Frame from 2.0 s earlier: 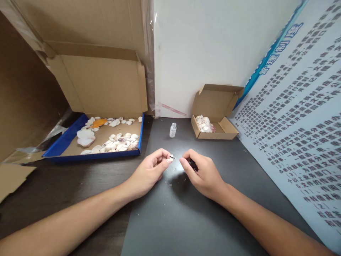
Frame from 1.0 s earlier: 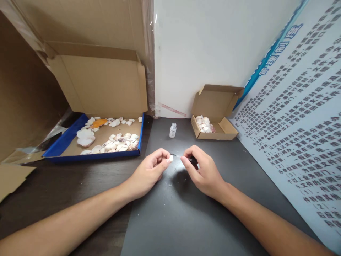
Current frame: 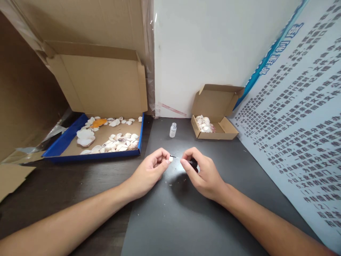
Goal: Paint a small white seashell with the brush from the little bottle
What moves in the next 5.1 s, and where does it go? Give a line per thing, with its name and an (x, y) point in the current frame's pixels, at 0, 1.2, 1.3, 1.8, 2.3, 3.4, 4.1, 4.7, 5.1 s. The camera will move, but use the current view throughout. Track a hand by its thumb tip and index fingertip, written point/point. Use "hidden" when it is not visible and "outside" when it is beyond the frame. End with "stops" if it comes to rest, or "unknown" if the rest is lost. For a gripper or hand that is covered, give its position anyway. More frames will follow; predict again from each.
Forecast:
right hand: (182, 162)/(184, 164) (183, 159)/(183, 161) (184, 160)/(183, 162) (183, 162)/(183, 166) (182, 162)/(182, 166) (183, 160)/(183, 166) (183, 162)/(184, 167) (185, 164)/(185, 169) (183, 167)/(182, 171)

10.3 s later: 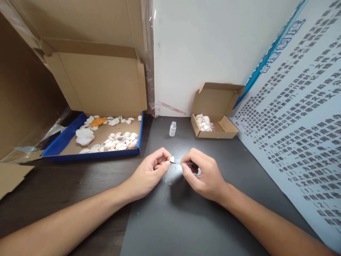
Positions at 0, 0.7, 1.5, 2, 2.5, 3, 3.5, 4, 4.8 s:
right hand: (184, 166)/(184, 170) (182, 166)/(183, 172) (183, 161)/(183, 168) (181, 161)/(182, 169) (179, 163)/(180, 174) (183, 160)/(183, 166) (181, 162)/(177, 165) (181, 164)/(175, 163) (183, 161)/(176, 162)

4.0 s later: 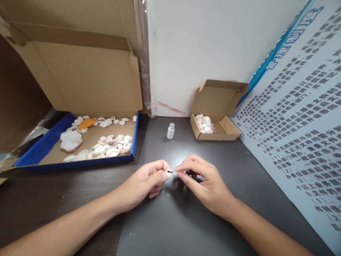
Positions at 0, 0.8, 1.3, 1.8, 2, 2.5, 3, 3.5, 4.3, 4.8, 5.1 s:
small brush with black cap handle: (188, 173) (189, 171) (190, 170) (191, 171) (191, 171) (191, 169) (191, 172) (192, 173) (191, 171) (192, 167) (192, 174)
left hand: (172, 172)/(166, 179) (172, 171)/(167, 178) (173, 169)/(166, 178) (174, 172)/(168, 178) (176, 173)/(168, 179) (175, 174)/(168, 180) (175, 176)/(168, 181) (175, 175)/(169, 182) (176, 179)/(171, 185) (176, 175)/(170, 182) (175, 176)/(169, 181)
right hand: (180, 174)/(174, 173) (183, 171)/(175, 172) (186, 170)/(180, 174) (183, 171)/(177, 176) (183, 170)/(178, 176) (184, 167)/(182, 177) (182, 171)/(180, 181) (183, 170)/(184, 181) (184, 172)/(181, 176) (187, 167)/(186, 172) (184, 173)/(184, 182)

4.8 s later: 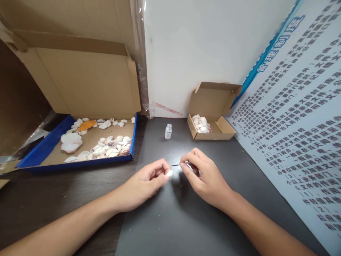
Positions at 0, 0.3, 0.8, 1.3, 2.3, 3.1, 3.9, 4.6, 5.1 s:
small brush with black cap handle: (188, 165) (188, 171) (190, 169) (188, 175) (188, 171) (187, 174) (187, 177) (188, 173) (188, 171)
right hand: (183, 165)/(182, 170) (180, 170)/(180, 179) (181, 167)/(183, 175) (179, 175)/(182, 186) (179, 172)/(181, 175) (177, 174)/(178, 178) (178, 176)/(179, 178) (178, 171)/(180, 179) (180, 169)/(180, 176)

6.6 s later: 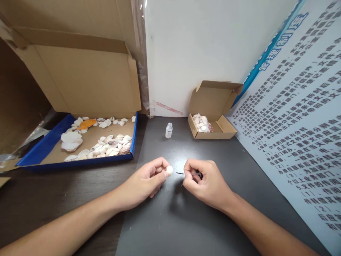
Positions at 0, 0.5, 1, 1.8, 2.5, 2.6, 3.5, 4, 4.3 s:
small brush with black cap handle: (193, 174) (193, 176) (191, 171) (191, 175) (188, 179) (189, 180) (188, 178) (188, 180) (188, 175)
left hand: (174, 170)/(168, 176) (177, 179)/(170, 182) (176, 180)/(170, 183) (175, 180)/(169, 182) (174, 174)/(169, 177) (174, 174)/(169, 176) (173, 174)/(168, 178) (173, 175)/(169, 177) (173, 169)/(168, 173)
right hand: (188, 177)/(192, 181) (188, 177)/(192, 183) (183, 171)/(186, 178) (180, 173)/(183, 181) (178, 177)/(180, 183) (178, 179)/(182, 187) (178, 176)/(179, 183) (178, 177)/(181, 183) (178, 173)/(180, 179)

